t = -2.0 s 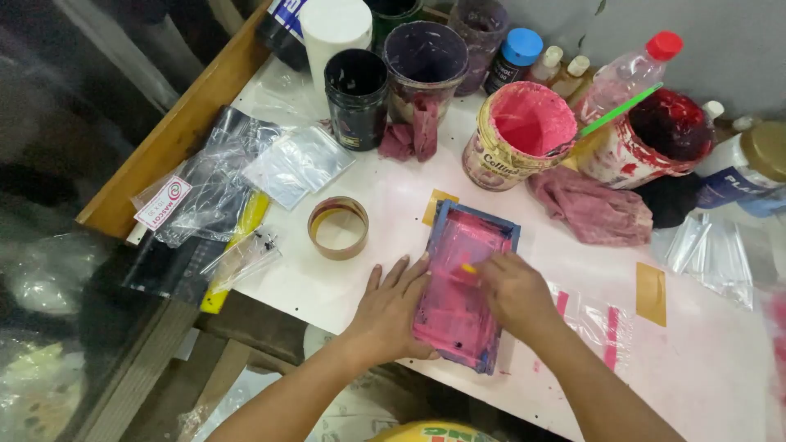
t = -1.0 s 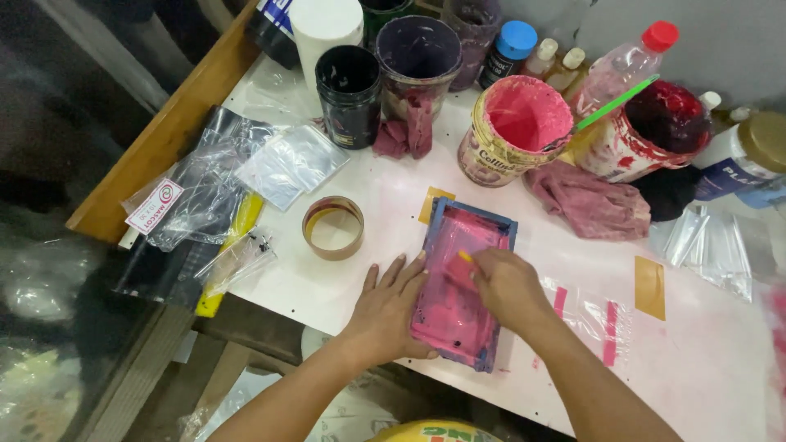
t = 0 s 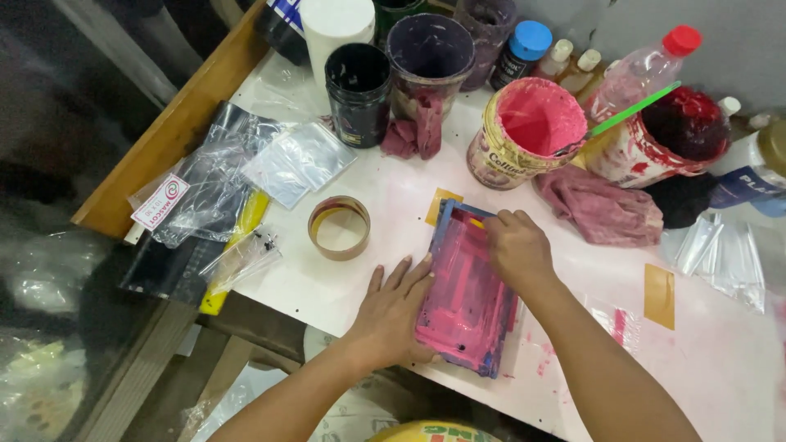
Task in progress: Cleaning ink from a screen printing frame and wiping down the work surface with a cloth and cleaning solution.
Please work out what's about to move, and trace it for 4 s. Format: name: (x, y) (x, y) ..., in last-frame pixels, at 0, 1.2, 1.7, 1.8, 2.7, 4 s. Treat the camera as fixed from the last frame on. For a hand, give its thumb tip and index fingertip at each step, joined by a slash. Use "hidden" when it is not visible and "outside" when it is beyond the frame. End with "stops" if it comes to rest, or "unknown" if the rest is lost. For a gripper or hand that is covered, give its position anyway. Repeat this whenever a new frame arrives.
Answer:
yellow ink-covered squeegee: (478, 231) (470, 247) (478, 232) (479, 227) (447, 328) (479, 232)
right hand: (497, 234)/(491, 234) (484, 251)/(478, 242) (497, 235)/(485, 229) (499, 232)/(489, 227) (465, 330)/(455, 322) (497, 238)/(489, 230)

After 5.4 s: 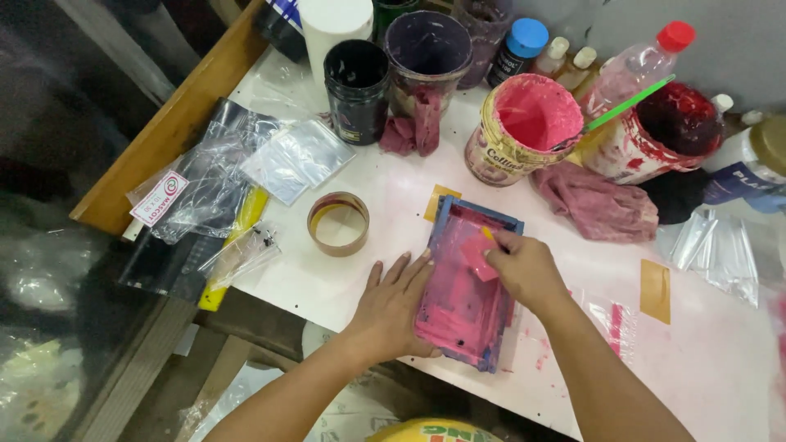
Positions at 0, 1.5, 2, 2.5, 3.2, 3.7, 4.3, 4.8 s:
yellow ink-covered squeegee: (481, 252) (444, 324) (490, 238) (476, 230) (454, 302) (447, 306) (444, 326) (487, 231)
right hand: (492, 259)/(487, 251) (463, 328)/(466, 338) (497, 249)/(493, 242) (492, 229)/(486, 226) (467, 301)/(463, 298) (465, 307)/(456, 303) (463, 326)/(458, 329) (498, 238)/(498, 235)

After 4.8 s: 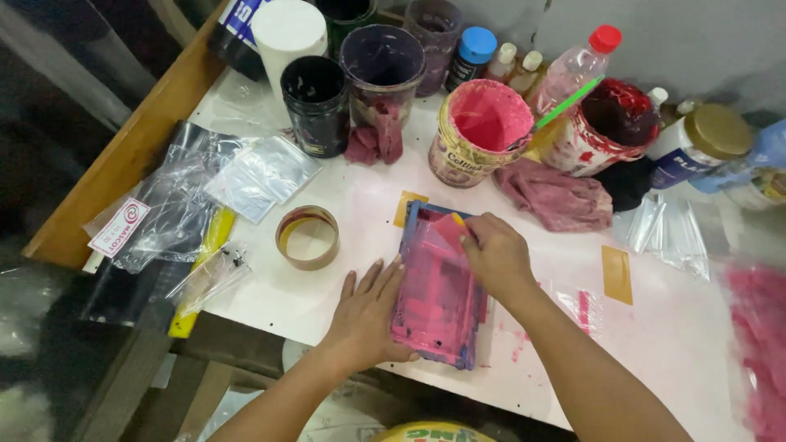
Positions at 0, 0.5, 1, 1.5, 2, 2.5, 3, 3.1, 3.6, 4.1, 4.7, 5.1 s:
yellow ink-covered squeegee: (454, 231) (452, 221) (441, 250) (430, 315) (439, 246) (441, 221) (438, 230) (439, 229) (437, 230) (438, 229) (419, 331) (448, 245)
right hand: (465, 236)/(465, 234) (469, 225)/(462, 221) (449, 247)/(449, 245) (439, 311)/(446, 326) (453, 250)/(447, 241) (460, 221)/(452, 219) (456, 231)/(453, 235) (455, 228)/(453, 235) (450, 229)/(450, 235) (451, 230)/(450, 233) (440, 334)/(428, 326) (459, 247)/(453, 235)

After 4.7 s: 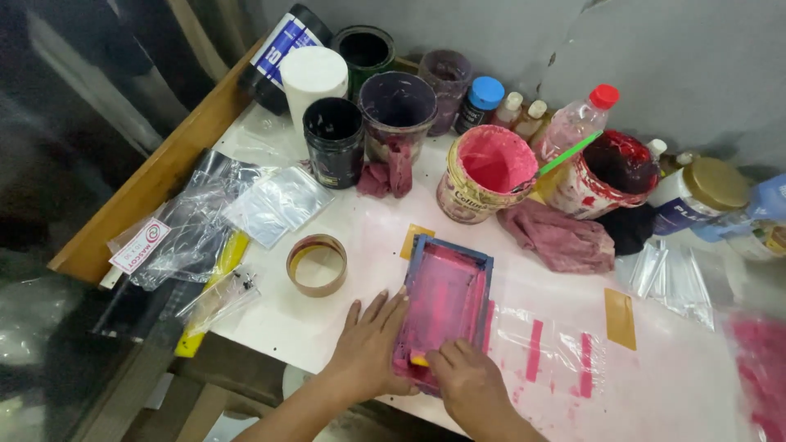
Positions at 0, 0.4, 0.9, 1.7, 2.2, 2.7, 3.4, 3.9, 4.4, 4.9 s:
yellow ink-covered squeegee: (421, 362) (453, 276) (450, 256) (426, 358) (439, 251) (418, 363) (452, 272) (449, 258) (448, 264) (422, 366)
right hand: (442, 366)/(430, 358) (464, 280)/(459, 267) (463, 261)/(460, 257) (439, 360)/(439, 362) (453, 253)/(455, 259) (435, 364)/(439, 368) (464, 270)/(461, 268) (468, 260)/(462, 259) (461, 265)/(463, 269) (444, 368)/(435, 369)

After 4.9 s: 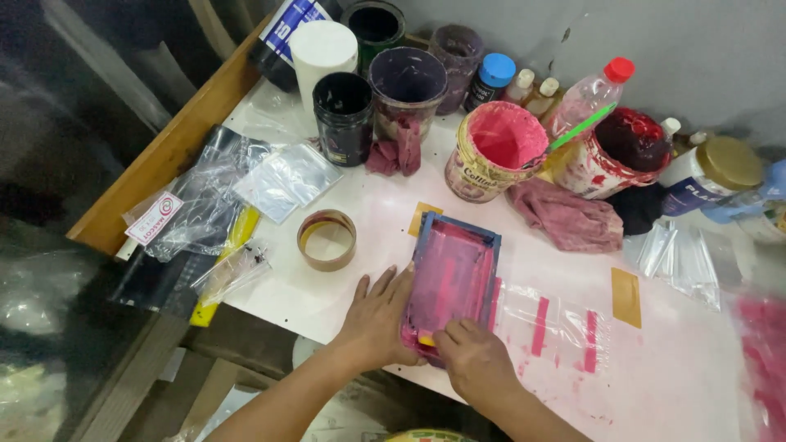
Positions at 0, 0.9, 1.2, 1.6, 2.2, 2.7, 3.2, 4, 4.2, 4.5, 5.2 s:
yellow ink-covered squeegee: (427, 341) (458, 249) (457, 250) (459, 236) (428, 341) (449, 302) (455, 249) (430, 336) (429, 341) (443, 333) (456, 253)
right hand: (449, 344)/(441, 345) (471, 252)/(468, 253) (469, 252)/(466, 251) (474, 235)/(470, 237) (440, 344)/(441, 344) (457, 298)/(454, 306) (469, 254)/(465, 250) (439, 338)/(439, 334) (446, 343)/(451, 352) (445, 327)/(462, 332) (472, 252)/(468, 253)

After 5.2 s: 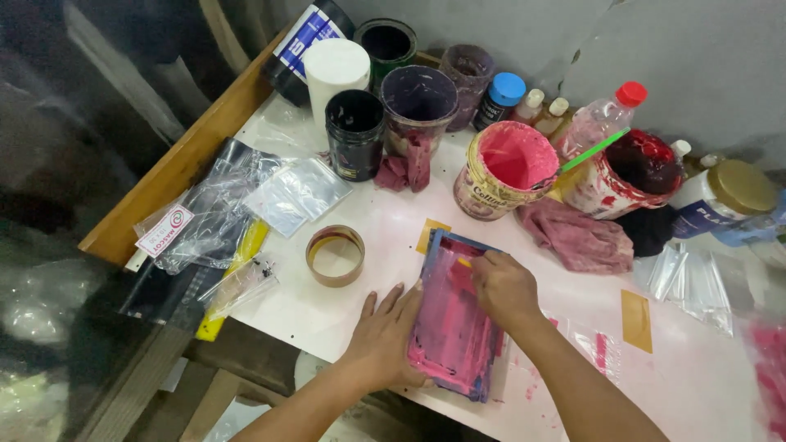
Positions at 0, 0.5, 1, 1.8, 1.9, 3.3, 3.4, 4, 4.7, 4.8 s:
yellow ink-covered squeegee: (463, 270) (460, 273) (448, 350) (466, 256) (466, 259) (464, 268) (464, 266) (436, 356) (434, 370) (434, 370)
left hand: (436, 386)/(423, 288) (432, 388)/(421, 289) (434, 388)/(421, 290) (440, 386)/(424, 287) (437, 386)/(424, 288) (437, 386)/(421, 287) (437, 385)/(421, 288) (433, 386)/(419, 286) (394, 303)/(383, 279) (401, 297)/(386, 283)
right hand: (479, 270)/(476, 271) (465, 274)/(470, 272) (450, 344)/(473, 355) (480, 253)/(475, 253) (480, 259)/(475, 257) (475, 272)/(473, 269) (475, 273)/(469, 266) (459, 354)/(444, 346) (578, 398)/(580, 379) (607, 404)/(610, 384)

